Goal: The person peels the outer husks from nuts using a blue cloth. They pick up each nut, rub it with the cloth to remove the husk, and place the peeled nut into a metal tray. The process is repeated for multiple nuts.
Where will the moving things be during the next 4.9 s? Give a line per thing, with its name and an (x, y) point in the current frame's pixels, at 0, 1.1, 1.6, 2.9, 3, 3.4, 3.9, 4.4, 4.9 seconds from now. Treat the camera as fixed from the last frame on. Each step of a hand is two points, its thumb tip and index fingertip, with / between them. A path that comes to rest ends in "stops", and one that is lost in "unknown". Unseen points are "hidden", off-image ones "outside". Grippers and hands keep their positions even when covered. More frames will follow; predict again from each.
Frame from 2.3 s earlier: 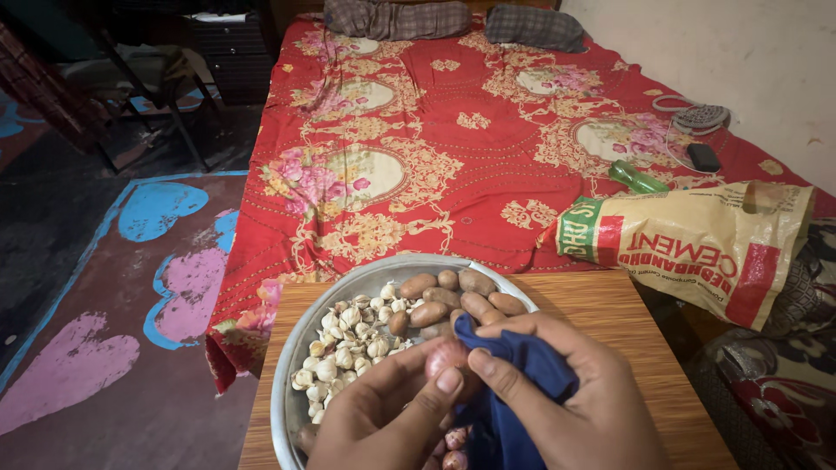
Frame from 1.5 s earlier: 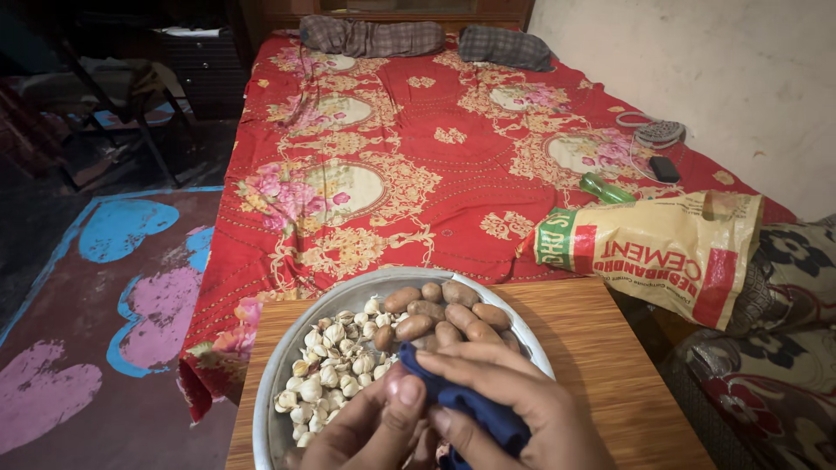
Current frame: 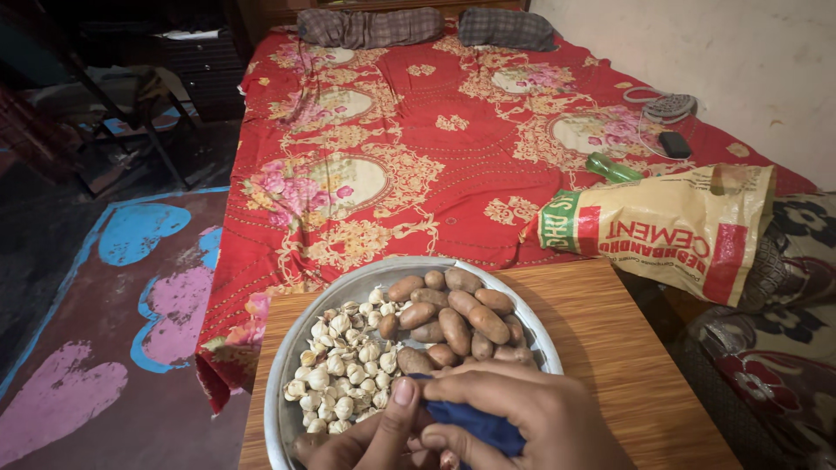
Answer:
blue cloth: (473, 423) (472, 410) (460, 414) (456, 416) (459, 415) (481, 413) (469, 436) (462, 420) (457, 413)
small red onion: (418, 415) (411, 388) (408, 402) (409, 416) (408, 415) (430, 425) (418, 419) (411, 417) (413, 388)
left hand: (403, 383)/(427, 429) (413, 404)/(393, 381) (404, 396)/(409, 394) (394, 393)/(415, 410) (391, 391)/(413, 408) (412, 399)/(425, 415) (407, 401)/(415, 413) (416, 413)/(411, 397) (422, 398)/(406, 373)
right hand: (436, 441)/(435, 391) (445, 415)/(438, 360) (424, 419)/(412, 374) (422, 448)/(414, 378) (424, 442)/(420, 376) (448, 408)/(453, 390) (432, 427)/(416, 388) (443, 410)/(427, 378) (449, 391)/(426, 366)

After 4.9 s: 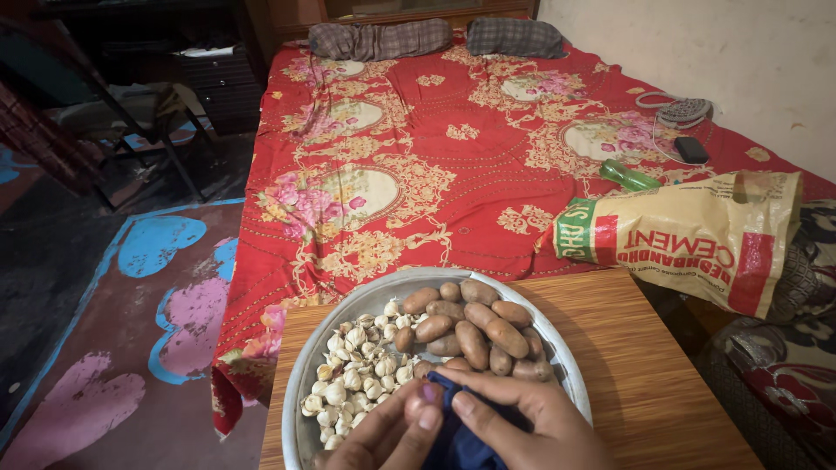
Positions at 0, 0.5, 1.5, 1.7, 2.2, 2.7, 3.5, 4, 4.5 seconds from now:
blue cloth: (468, 428) (462, 433) (479, 438) (482, 437) (487, 433) (487, 444) (467, 448) (453, 434) (455, 439)
small red onion: (423, 401) (426, 398) (424, 428) (425, 412) (417, 385) (443, 392) (427, 393) (393, 392) (403, 390)
left hand: (432, 412)/(416, 385) (419, 408)/(420, 392) (437, 424)/(426, 415) (434, 421)/(430, 411) (415, 403)/(415, 373) (440, 401)/(429, 382) (419, 409)/(400, 387) (405, 408)/(375, 386) (390, 388)/(388, 387)
right hand: (459, 406)/(435, 379) (458, 406)/(438, 375) (455, 421)/(436, 399) (462, 402)/(444, 387) (469, 398)/(456, 381) (482, 403)/(453, 376) (471, 415)/(435, 399) (440, 420)/(420, 388) (451, 423)/(434, 394)

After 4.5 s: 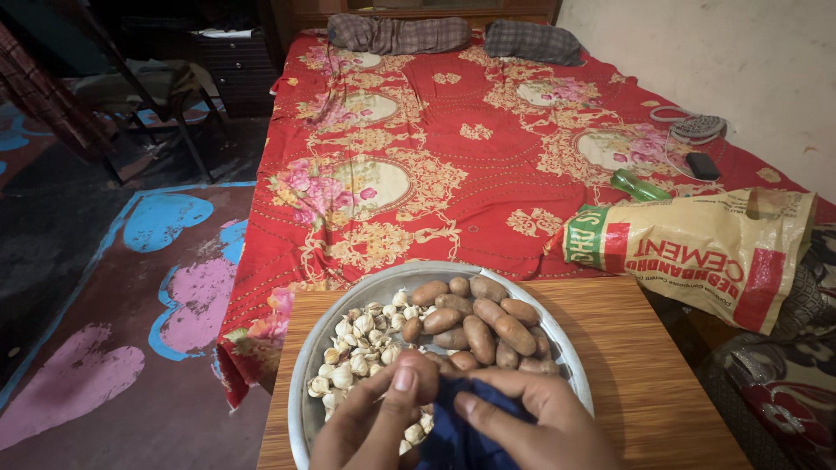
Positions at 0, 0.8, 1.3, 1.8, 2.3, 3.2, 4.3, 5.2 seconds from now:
blue cloth: (468, 426) (458, 444) (468, 445) (483, 439) (535, 435) (513, 426) (511, 419) (522, 421)
small red onion: (417, 375) (433, 375) (439, 372) (455, 370) (454, 379) (455, 423) (458, 411) (461, 404)
left hand: (406, 371)/(401, 371) (414, 388)/(426, 351) (414, 382)/(432, 352) (416, 383)/(429, 373) (432, 398)/(438, 379) (449, 417)/(450, 418) (453, 415)/(443, 382) (472, 418)/(458, 371)
right hand: (466, 409)/(448, 381) (471, 392)/(476, 411) (469, 400)/(455, 400) (493, 398)/(480, 397) (558, 347)/(534, 366) (492, 438)/(475, 400) (502, 405)/(482, 374) (515, 407)/(492, 369)

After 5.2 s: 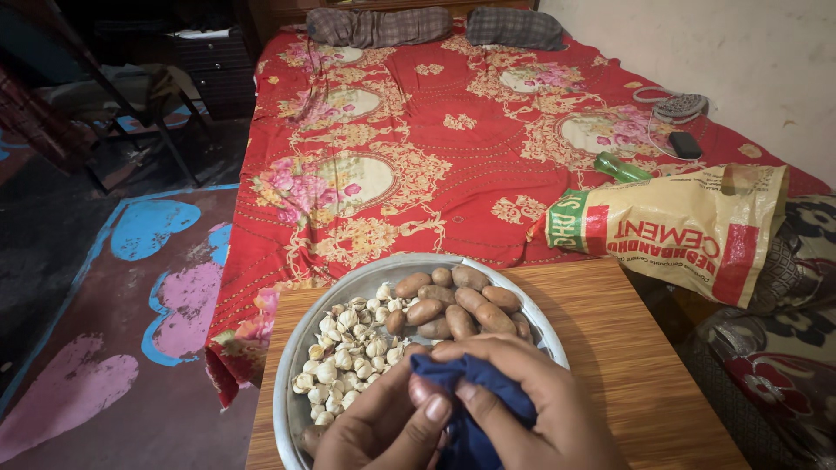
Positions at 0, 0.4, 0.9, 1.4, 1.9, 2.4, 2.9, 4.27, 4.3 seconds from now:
blue cloth: (475, 402) (470, 417) (483, 419) (487, 408) (481, 408) (476, 415) (483, 426) (490, 422) (491, 421)
small red onion: (428, 392) (423, 409) (432, 409) (433, 391) (433, 394) (427, 398) (431, 408) (440, 405) (442, 407)
left hand: (438, 404)/(427, 360) (433, 410)/(425, 380) (426, 419)/(421, 388) (416, 402)/(421, 379) (434, 405)/(431, 378) (434, 404)/(429, 388) (436, 409)/(434, 402) (444, 410)/(436, 385) (444, 409)/(437, 386)
right hand: (470, 389)/(447, 354) (465, 413)/(436, 386) (465, 402)/(461, 380) (470, 395)/(461, 368) (468, 396)/(450, 363) (461, 412)/(449, 387) (469, 424)/(452, 391) (469, 408)/(464, 387) (468, 406)/(464, 385)

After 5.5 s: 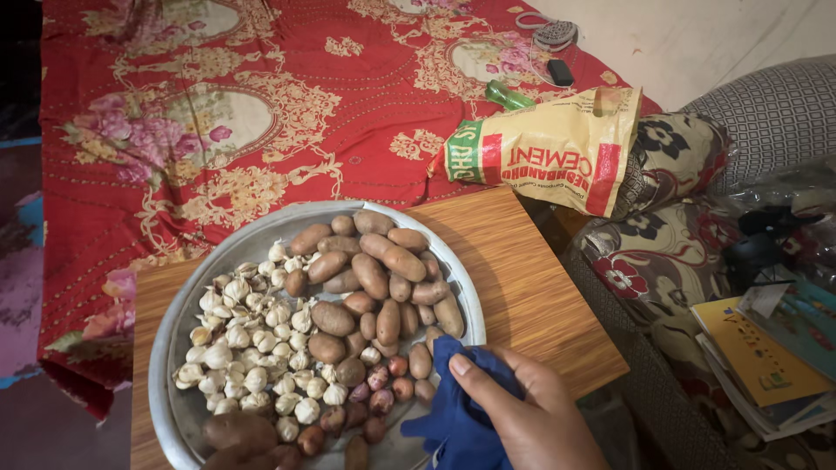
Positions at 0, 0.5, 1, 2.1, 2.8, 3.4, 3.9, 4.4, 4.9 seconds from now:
blue cloth: (462, 411) (449, 381) (433, 391) (444, 326) (362, 422) outside (554, 435) (612, 348) (501, 399)
large brown potato: (240, 432) (234, 382) (214, 342) (384, 352) (314, 409) outside (560, 464) (550, 406) (360, 399)
left hand: (283, 431)/(276, 433) (273, 383)/(259, 371) (235, 354)/(201, 319) (374, 279)/(418, 324) (293, 287)/(370, 276) (351, 299)/(410, 330) (398, 257)/(417, 284) (434, 321)/(428, 334) (233, 323)/(348, 284)
right hand: (460, 357)/(449, 361) (452, 333)/(440, 341) (428, 354)/(422, 361) (442, 290)/(419, 265) (347, 452)/(337, 384) (434, 454)/(381, 372) (538, 391)/(483, 342) (571, 316)/(537, 270) (456, 406)/(427, 345)

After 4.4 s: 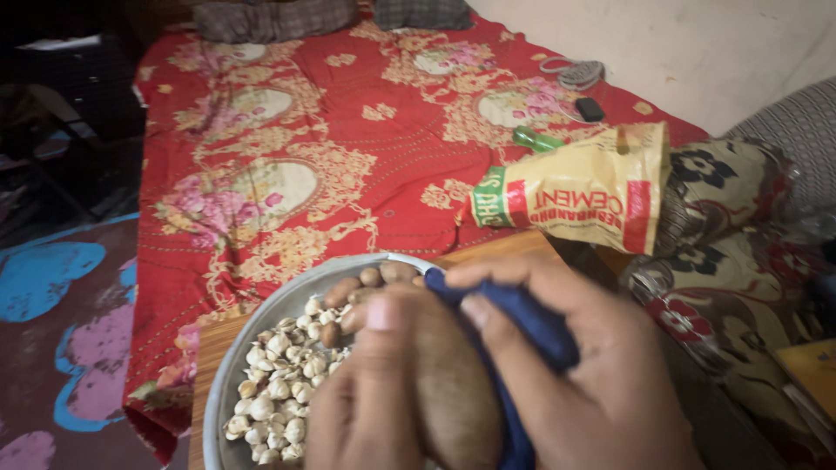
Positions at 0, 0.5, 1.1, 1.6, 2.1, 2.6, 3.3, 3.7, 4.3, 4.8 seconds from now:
blue cloth: (512, 342) (434, 389) (383, 408) (426, 352) (386, 422) (393, 396) (418, 403) (411, 383) (401, 405) (423, 393)
large brown potato: (447, 381) (325, 379) (300, 397) (368, 368) (315, 412) (304, 398) (354, 411) (364, 415) (329, 384) (359, 320)
left hand: (398, 332)/(404, 348) (250, 332)/(343, 307) (232, 358)/(291, 330) (378, 355)/(381, 344) (290, 366)/(319, 346) (266, 376)/(310, 348) (334, 389)/(362, 398) (353, 382)/(328, 369) (304, 355)/(280, 351) (368, 322)/(329, 285)
right hand: (473, 315)/(457, 283) (395, 391)/(379, 345) (346, 432)/(336, 406) (390, 343)/(381, 315) (362, 425)/(359, 405) (355, 402)/(343, 376) (382, 406)/(374, 381) (375, 377)/(353, 340) (341, 452)/(341, 346) (415, 335)/(396, 315)

